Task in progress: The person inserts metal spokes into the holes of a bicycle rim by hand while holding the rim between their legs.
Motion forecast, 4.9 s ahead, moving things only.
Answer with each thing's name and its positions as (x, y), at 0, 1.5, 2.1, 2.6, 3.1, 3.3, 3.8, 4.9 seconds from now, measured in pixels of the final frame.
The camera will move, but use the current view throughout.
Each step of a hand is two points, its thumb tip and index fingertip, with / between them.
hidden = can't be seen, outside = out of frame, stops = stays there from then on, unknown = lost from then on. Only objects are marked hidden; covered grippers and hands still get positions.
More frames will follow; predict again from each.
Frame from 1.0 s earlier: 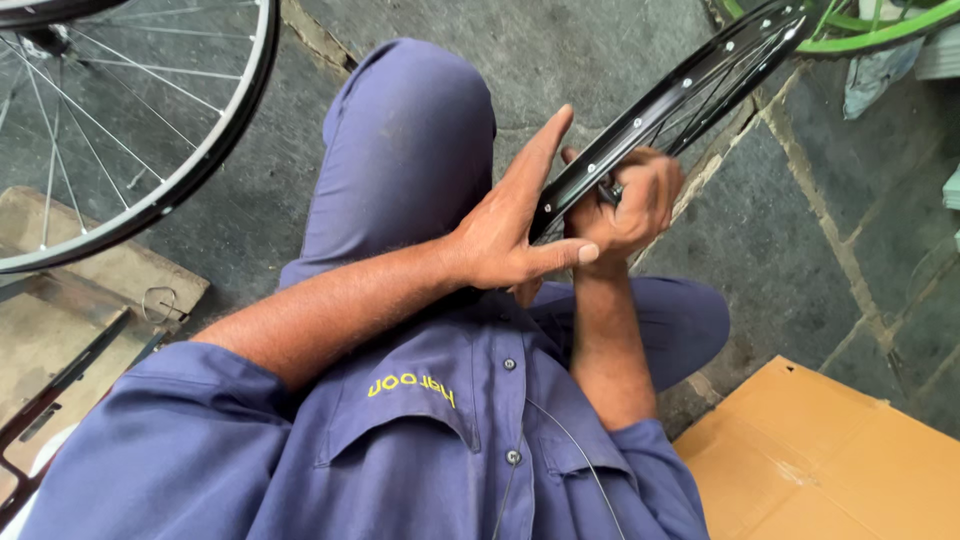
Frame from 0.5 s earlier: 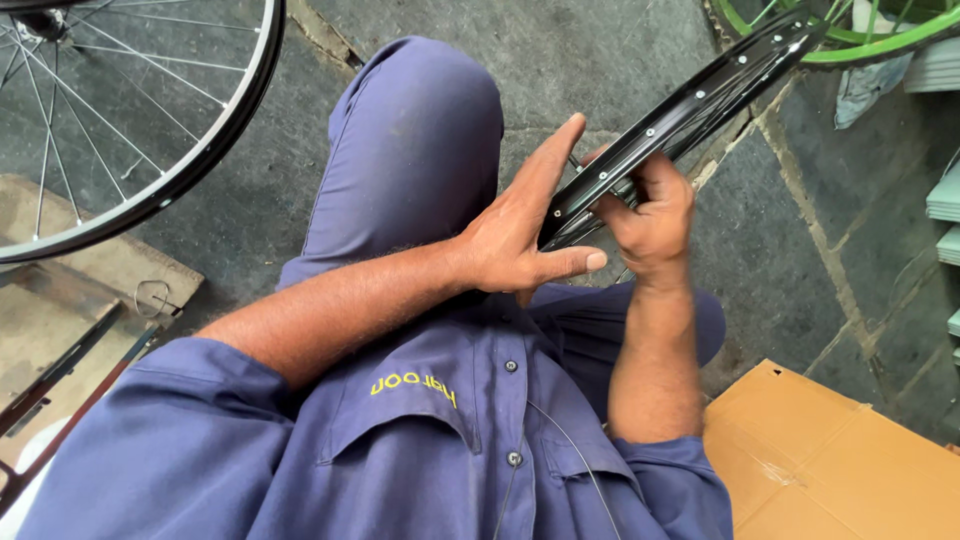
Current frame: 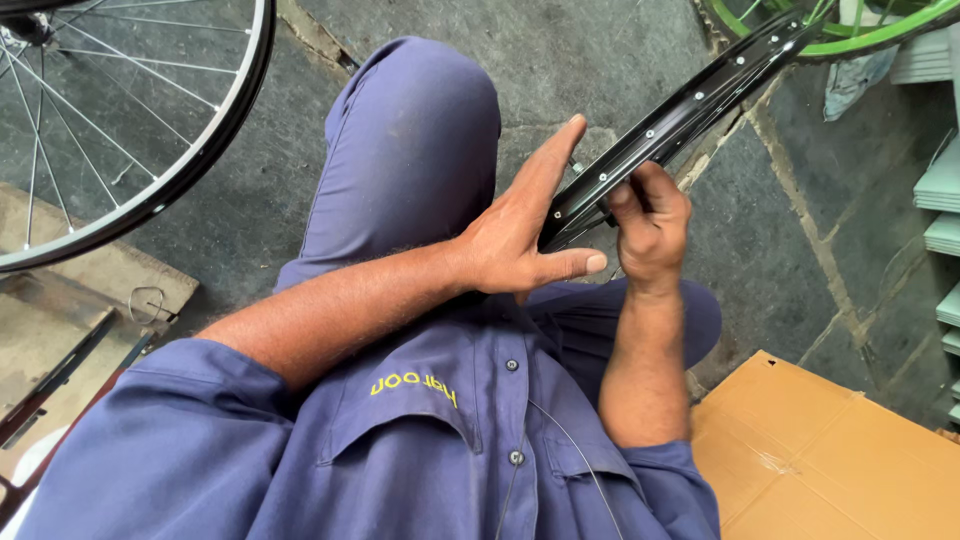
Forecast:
black spoked bicycle wheel: (670, 127) (669, 173) (654, 171) (674, 140) (672, 129) (668, 128) (666, 132) (666, 137)
left hand: (593, 269)/(571, 126) (579, 275)/(601, 156) (582, 275)/(592, 150) (588, 277)/(588, 142) (588, 268)/(572, 123) (589, 270)/(571, 126) stops
right hand: (613, 185)/(614, 167) (586, 184)/(616, 175) (590, 193)/(603, 178) (583, 163)/(613, 181) (589, 191)/(601, 157) (571, 156)/(616, 182) (578, 190)/(592, 154) (593, 185)/(613, 174)

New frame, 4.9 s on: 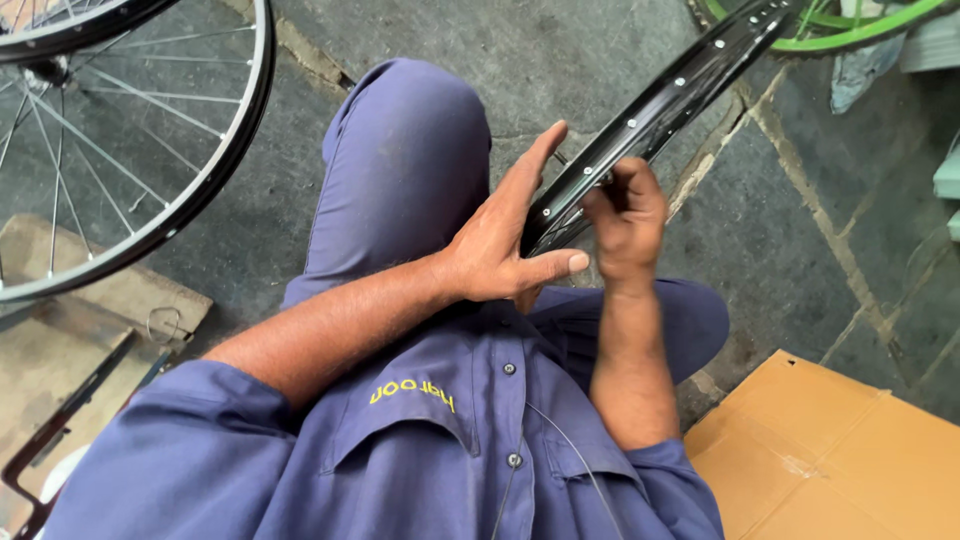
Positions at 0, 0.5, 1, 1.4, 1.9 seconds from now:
black spoked bicycle wheel: (654, 123) (655, 122) (660, 123) (656, 126) (637, 173)
small metal spoke wrench: (606, 180) (601, 185) (613, 185) (607, 186) (642, 160)
left hand: (580, 264)/(554, 122) (580, 266)/(557, 123) (581, 262)/(558, 121) (578, 268)/(558, 123) (570, 231)/(606, 127)
right hand: (586, 176)/(606, 164) (558, 156)/(604, 180) (578, 190)/(589, 151) (578, 180)/(608, 173) (642, 173)/(652, 159)

